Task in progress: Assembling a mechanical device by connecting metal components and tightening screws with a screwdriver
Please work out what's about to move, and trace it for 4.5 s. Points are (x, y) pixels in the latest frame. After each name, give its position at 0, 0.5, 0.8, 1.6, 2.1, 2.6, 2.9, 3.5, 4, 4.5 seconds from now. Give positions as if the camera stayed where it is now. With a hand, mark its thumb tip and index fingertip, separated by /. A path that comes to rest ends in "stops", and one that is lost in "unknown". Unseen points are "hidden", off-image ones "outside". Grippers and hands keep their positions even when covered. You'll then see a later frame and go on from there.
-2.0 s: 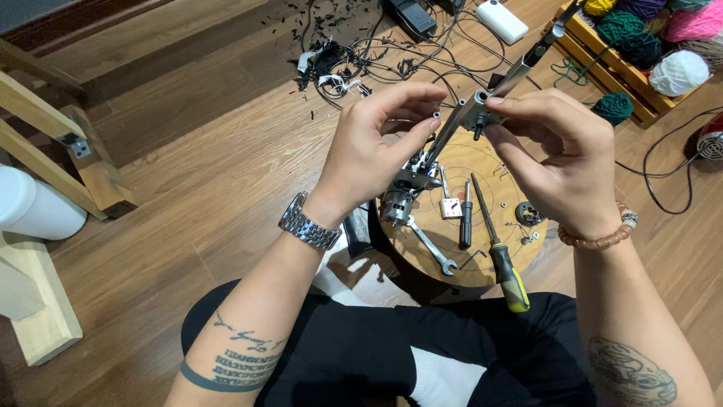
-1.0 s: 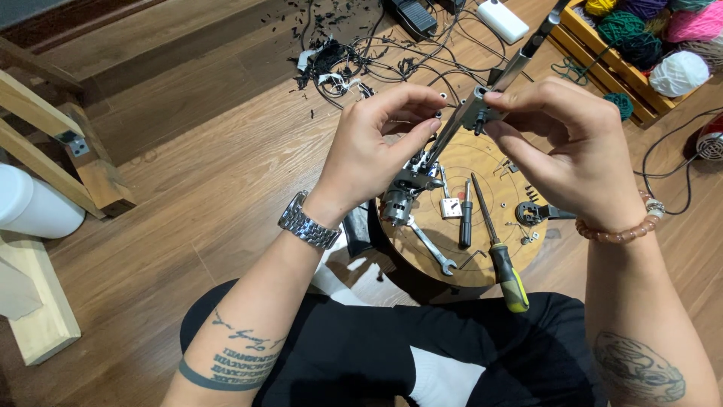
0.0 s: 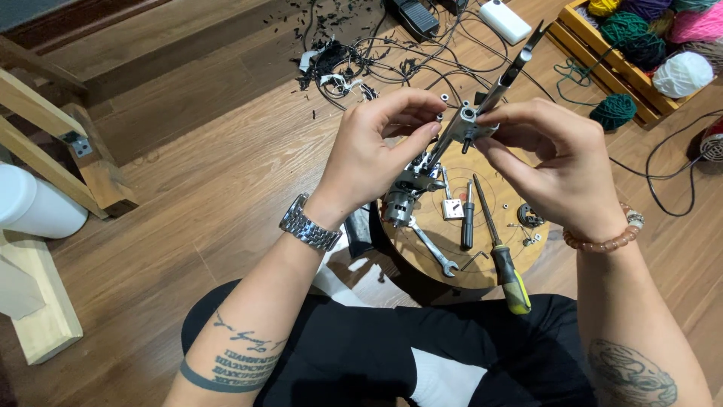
metal slider block with scissor blades: (486, 102) (466, 80) (465, 81) (467, 82) (467, 81) (471, 82) (472, 82) (470, 84) (468, 79) (465, 85)
left hand: (436, 126)/(446, 108) (437, 131)/(443, 106) (433, 132)/(441, 104) (436, 133)/(442, 102) (435, 131)/(442, 105) (434, 133)/(439, 104) (433, 133)/(437, 97) (431, 135)/(441, 97) (434, 133)/(440, 96) (428, 135)/(447, 77)
right hand: (481, 145)/(480, 124) (466, 118)/(471, 91) (467, 121)/(471, 95) (466, 124)/(471, 103) (468, 119)/(471, 100) (469, 124)/(484, 111) (470, 124)/(481, 112) (471, 124)/(481, 113) (471, 120)/(485, 102) (468, 128)/(482, 116)

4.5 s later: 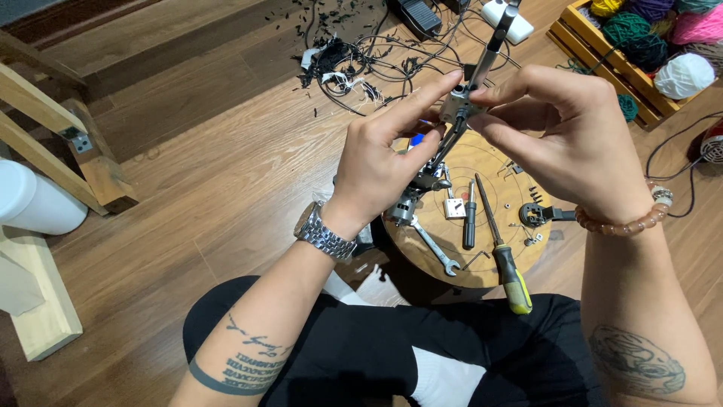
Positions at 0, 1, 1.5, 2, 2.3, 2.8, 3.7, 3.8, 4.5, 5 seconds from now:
tufting gun body with metal guide rods: (423, 181) (423, 181) (433, 190) (446, 186) (451, 186) (445, 188) (446, 185) (446, 185) (446, 180) (427, 153)
metal slider block with scissor blades: (472, 84) (474, 81) (477, 83) (473, 80) (475, 82) (480, 84) (477, 83) (478, 84) (484, 82) (485, 74)
left hand: (434, 134)/(455, 75) (437, 132)/(454, 75) (504, 107)/(456, 98) (490, 109)/(459, 95) (490, 112)/(460, 104) (488, 121)/(465, 102) (488, 121)/(463, 98) (486, 124)/(466, 101) (484, 127)/(466, 99) (438, 132)/(458, 68)
right hand: (474, 127)/(489, 115) (480, 129)/(490, 106) (479, 119)/(507, 85) (467, 130)/(466, 124) (468, 136)/(469, 119) (467, 133)/(470, 125) (468, 133)/(469, 124) (467, 134)/(473, 122) (500, 138)/(486, 106) (474, 125)/(470, 88)

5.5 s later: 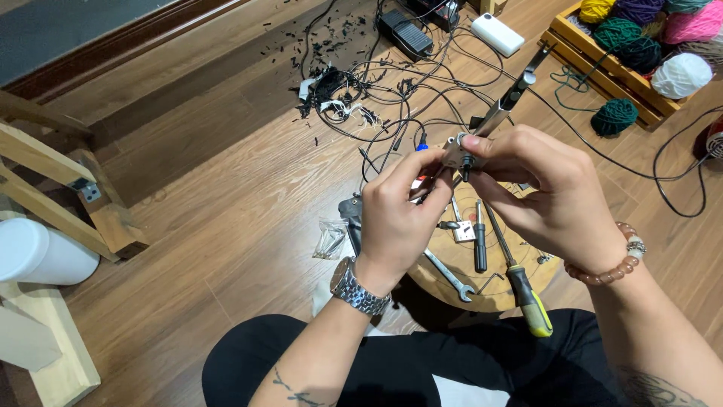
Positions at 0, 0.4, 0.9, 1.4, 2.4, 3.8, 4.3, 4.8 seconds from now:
tufting gun body with metal guide rods: (423, 197) (422, 196) (429, 204) (439, 203) (435, 204) (425, 185) (454, 145) (466, 136)
metal slider block with scissor blades: (483, 127) (482, 127) (481, 126) (482, 124) (483, 131) (512, 73) outside outside
left hand: (443, 177)/(446, 154) (443, 176)/(442, 157) (437, 177)/(444, 162) (466, 179)/(446, 160) (466, 181)/(444, 159) (430, 225)/(394, 197) (440, 201)/(413, 159) (443, 189)/(422, 162)
right hand: (472, 178)/(472, 153) (472, 178)/(487, 171) (469, 185)/(480, 164) (483, 173)/(482, 157) (479, 175)/(485, 167) (507, 124)/(519, 90) (588, 24)/outside (599, 14)/outside

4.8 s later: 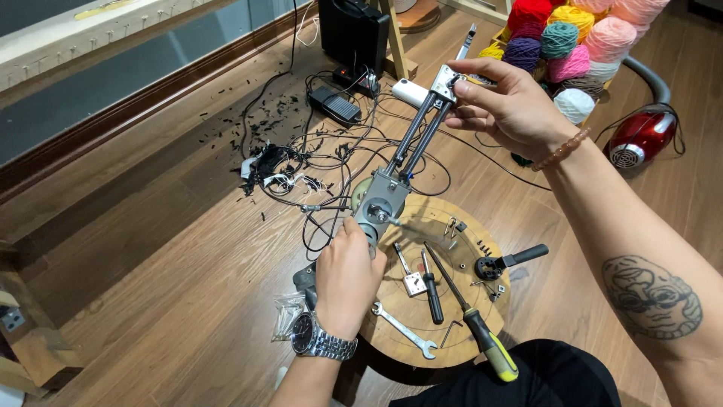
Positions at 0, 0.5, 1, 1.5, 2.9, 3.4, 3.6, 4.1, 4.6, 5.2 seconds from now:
tufting gun body with metal guide rods: (385, 198) (383, 193) (387, 189) (387, 189) (382, 189) (383, 190) (383, 190) (382, 194) (370, 205) (347, 243)
metal slider block with scissor blades: (452, 71) (452, 65) (454, 70) (458, 65) (455, 62) (456, 62) (456, 63) (456, 68) (440, 78) (350, 145)
left hand: (375, 250)/(351, 228) (372, 247)/(349, 220) (374, 242)/(354, 224) (375, 243)/(355, 228) (371, 241)/(352, 231) (369, 242)/(350, 227) (371, 243)/(347, 215) (369, 247)/(343, 215) (361, 260)/(338, 225) (357, 286)/(327, 257)
right hand: (459, 89)/(449, 68) (457, 88)/(449, 62) (462, 85)/(452, 62) (463, 85)/(453, 59) (453, 87)/(448, 60) (456, 88)/(451, 61) (456, 89)/(451, 61) (455, 94)/(450, 63) (437, 106)/(429, 77) (349, 180)/(338, 150)

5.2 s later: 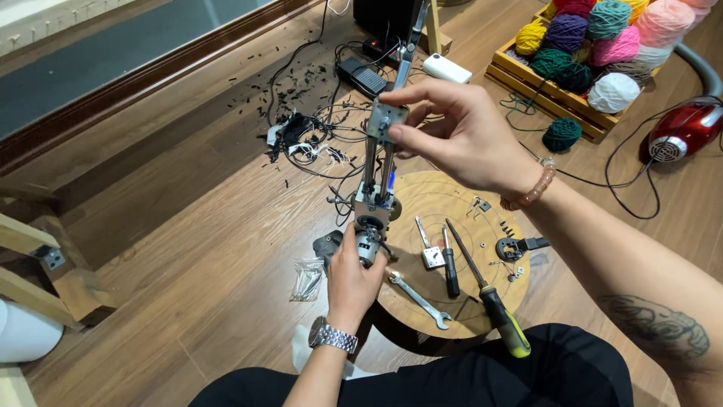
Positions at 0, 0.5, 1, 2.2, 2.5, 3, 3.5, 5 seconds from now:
tufting gun body with metal guide rods: (373, 208) (365, 212) (363, 212) (352, 211) (370, 215) (378, 223) (379, 228) (418, 229)
metal slider block with scissor blades: (394, 98) (476, 152) (423, 244) (447, 251) (415, 266) (405, 259) (475, 257) (469, 135)
left hand: (380, 250)/(352, 220) (376, 252)/(363, 247) (373, 252)/(351, 227) (369, 250)/(357, 237) (382, 255)/(352, 231) (391, 267)/(354, 236) (386, 267)/(354, 238) (407, 167)/(409, 122)
right hand: (389, 134)/(381, 104) (472, 174)/(475, 142) (398, 244)/(402, 235) (419, 260)/(432, 241) (387, 273)/(401, 253) (383, 265)/(393, 247) (442, 259)/(454, 240) (466, 165)/(447, 148)

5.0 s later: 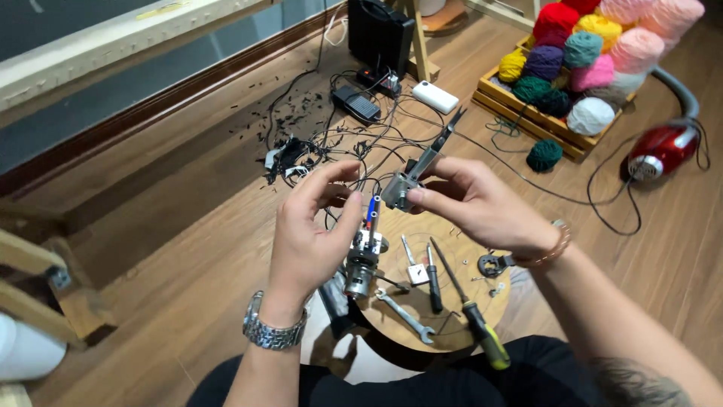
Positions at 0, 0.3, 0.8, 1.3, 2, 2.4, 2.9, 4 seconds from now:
tufting gun body with metal guide rods: (365, 249) (348, 240) (327, 241) (329, 246) stops
metal slider block with scissor blades: (416, 172) (385, 171) (364, 178) stops
left hand: (358, 198)/(361, 161) (345, 196)/(354, 176) (338, 214)/(347, 190) (343, 218)/(348, 197) (342, 218)/(349, 200) (344, 217)/(349, 201) (341, 210)/(347, 194) (343, 217)/(345, 200)
right hand: (412, 197)/(399, 181) (380, 195)/(365, 178) (362, 205)/(364, 194) (357, 205)/(353, 191) (356, 210)/(360, 202) (358, 212)/(353, 202) stops

